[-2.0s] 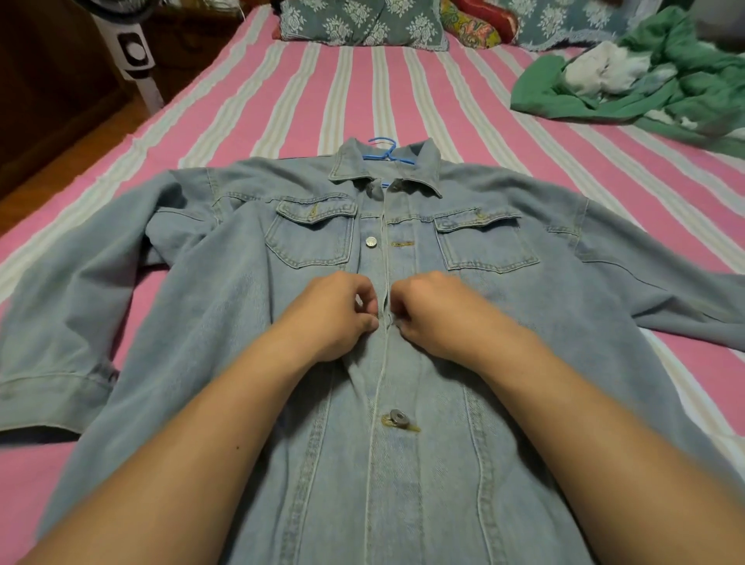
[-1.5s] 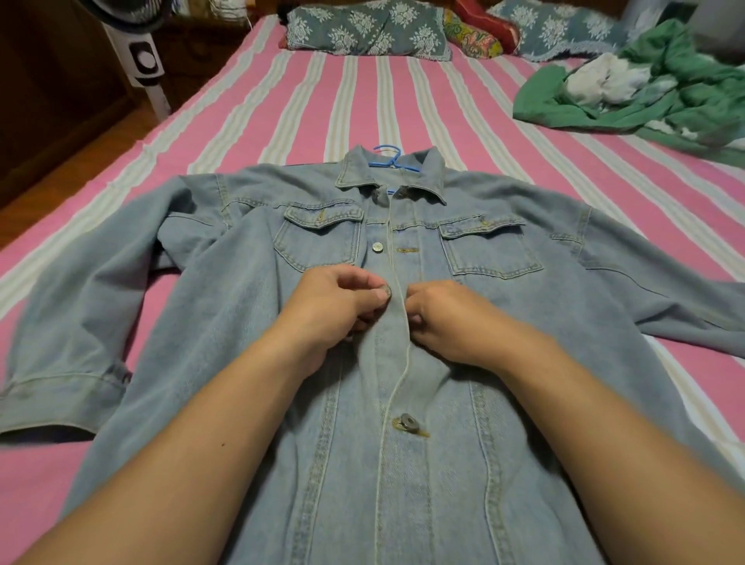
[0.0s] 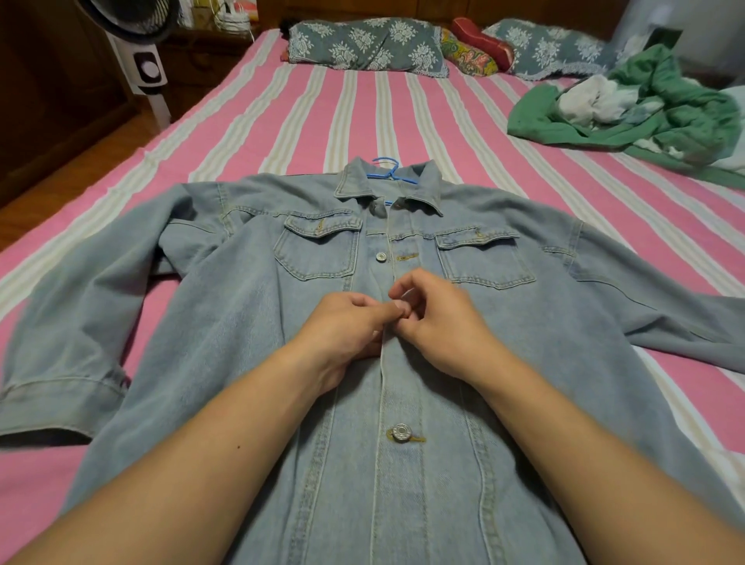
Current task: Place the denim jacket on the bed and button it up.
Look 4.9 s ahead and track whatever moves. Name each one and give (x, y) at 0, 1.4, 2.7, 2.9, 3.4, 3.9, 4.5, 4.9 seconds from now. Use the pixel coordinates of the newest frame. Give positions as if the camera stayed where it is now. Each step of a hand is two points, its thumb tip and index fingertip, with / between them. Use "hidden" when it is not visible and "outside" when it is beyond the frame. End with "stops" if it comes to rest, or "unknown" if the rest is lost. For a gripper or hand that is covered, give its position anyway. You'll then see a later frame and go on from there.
light blue denim jacket: (390, 347) (393, 344) (392, 342) (392, 342) (387, 344) (389, 325) (392, 325) (399, 321)
left hand: (407, 310)/(390, 315) (390, 327)/(375, 303) (389, 322)/(382, 300) (388, 321)/(391, 307) (372, 310)/(370, 307) (358, 269)/(362, 256) (381, 266)/(381, 259) (391, 259)/(389, 256)
right hand: (399, 318)/(391, 299) (400, 319)/(406, 317) (399, 322)/(392, 314) (393, 324)/(395, 318) (386, 325)/(399, 327) (398, 258)/(434, 283) (418, 257)/(417, 257) (419, 249)/(422, 250)

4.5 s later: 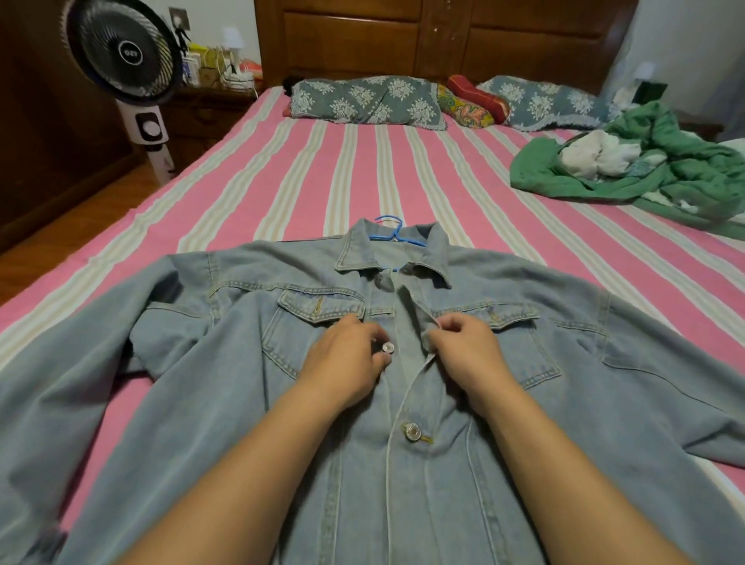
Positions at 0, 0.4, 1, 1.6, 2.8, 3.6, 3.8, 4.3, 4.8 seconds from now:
light blue denim jacket: (405, 433) (413, 431) (413, 432) (414, 433) (411, 434) (408, 432) (407, 436) (408, 437) (407, 418)
left hand: (389, 350)/(388, 340) (399, 339)/(398, 337) (408, 346)/(410, 337) (410, 345)/(404, 329) (404, 335)/(396, 328) (396, 345)/(392, 322) (395, 343)/(392, 321) (398, 347)/(397, 327) (360, 261)/(369, 243)
right hand: (431, 339)/(430, 342) (432, 332)/(437, 337) (419, 318)/(414, 332) (413, 339)/(404, 325) (410, 341)/(419, 336) (409, 336)/(406, 320) (411, 337)/(409, 335) (409, 342)/(421, 350) (427, 262)/(421, 255)

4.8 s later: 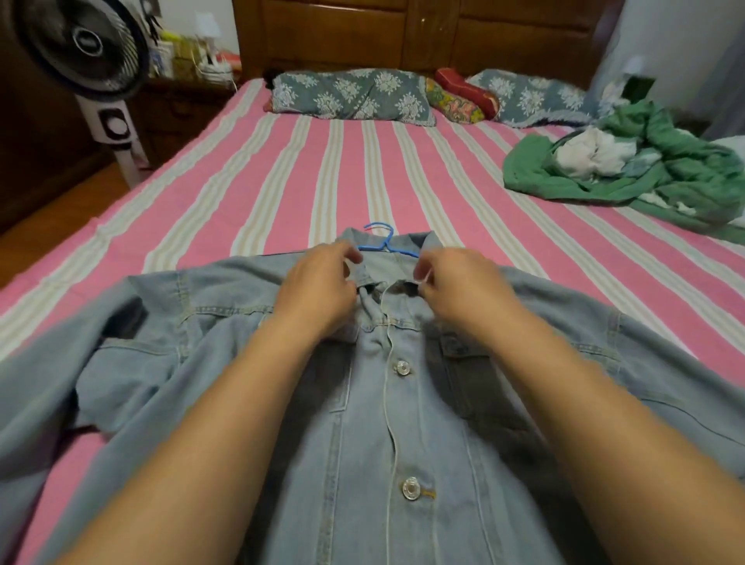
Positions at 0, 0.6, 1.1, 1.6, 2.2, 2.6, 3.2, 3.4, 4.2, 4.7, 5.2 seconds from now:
light blue denim jacket: (405, 460) (397, 401) (395, 399) (398, 394) (397, 398) (398, 397) (396, 399) (398, 399) (400, 448) (408, 445) (409, 445)
left hand: (350, 282)/(359, 261) (382, 273)/(380, 277) (386, 285)/(393, 280) (387, 281)/(387, 281) (386, 289)/(385, 287) (388, 281)/(390, 268) (391, 302)/(403, 254) (394, 287)/(405, 268) (477, 376)/(483, 349) (478, 324)/(474, 332) (469, 322)/(476, 331)
right hand: (424, 282)/(417, 273) (389, 292)/(387, 287) (392, 289)/(394, 285) (390, 282)/(390, 281) (391, 290)/(391, 280) (399, 284)/(392, 268) (395, 286)/(399, 275) (401, 283)/(406, 267) (494, 362)/(488, 347) (480, 366)/(478, 344) (482, 335)/(483, 328)

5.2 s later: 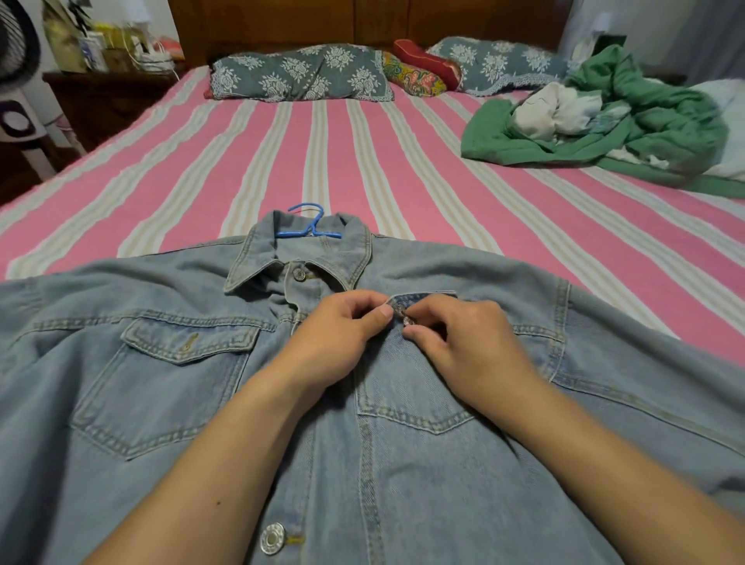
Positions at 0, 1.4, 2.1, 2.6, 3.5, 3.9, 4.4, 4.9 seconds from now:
light blue denim jacket: (326, 466) (320, 471) (324, 471) (326, 471) (89, 549) (108, 487) (65, 489) (48, 500)
left hand: (390, 310)/(400, 319) (400, 345)/(403, 333) (410, 329)/(389, 335) (392, 340)/(391, 337) (165, 347)/(187, 327) (186, 318)/(191, 326) (168, 305)/(178, 322) (167, 304)/(178, 315)
right hand: (402, 324)/(405, 315) (404, 339)/(421, 337) (417, 327)/(424, 329) (413, 331)/(403, 319) (193, 355)/(196, 337) (217, 306)/(211, 290) (174, 365)/(191, 347) (167, 348)/(185, 343)

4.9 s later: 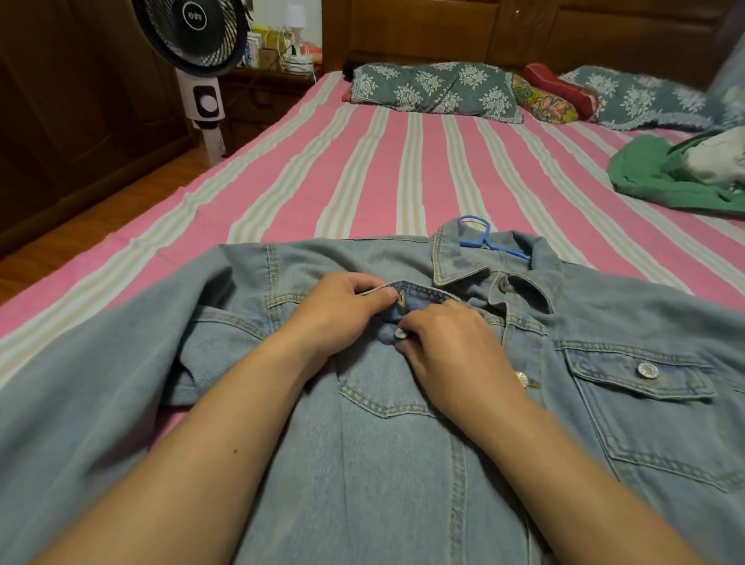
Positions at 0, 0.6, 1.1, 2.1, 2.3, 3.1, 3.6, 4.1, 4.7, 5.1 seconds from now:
light blue denim jacket: (466, 466) (479, 463) (490, 461) (498, 456) (503, 458) hidden hidden hidden outside outside
left hand: (392, 292)/(400, 305) (404, 303)/(411, 306) (398, 327)/(419, 312) (404, 314)/(396, 312) (392, 313)/(394, 320) outside outside unknown
right hand: (392, 334)/(400, 331) (410, 307)/(418, 329) (405, 321)/(412, 316) (414, 315)/(413, 316) (414, 324)/(391, 308) outside/(450, 554) outside unknown

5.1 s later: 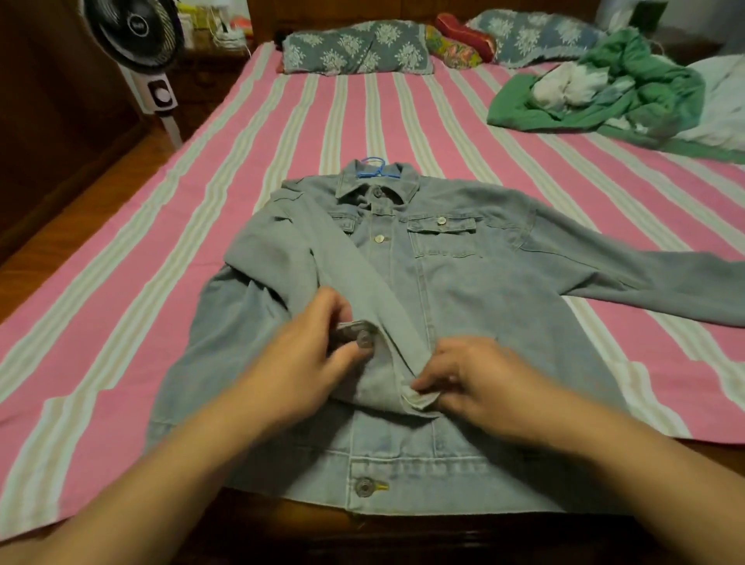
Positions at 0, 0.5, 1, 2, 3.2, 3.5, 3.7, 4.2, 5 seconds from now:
light blue denim jacket: (390, 320) (383, 319) (383, 314) (374, 315) stops
left hand: (372, 351)/(350, 330) (427, 374)/(371, 356) (393, 383)/(402, 371) (365, 371)/(355, 355) (374, 360)/(361, 364) (372, 367)/(362, 358) (372, 369)/(365, 358) (363, 361)/(360, 356) (363, 364)/(335, 362)
right hand: (429, 395)/(405, 386) (429, 349)/(431, 356) (420, 343)/(424, 339) (399, 356)/(385, 352) (381, 386)/(382, 363) (388, 364)/(380, 363) (378, 372)/(378, 366) (374, 372)/(381, 367) (374, 346)/(384, 344)

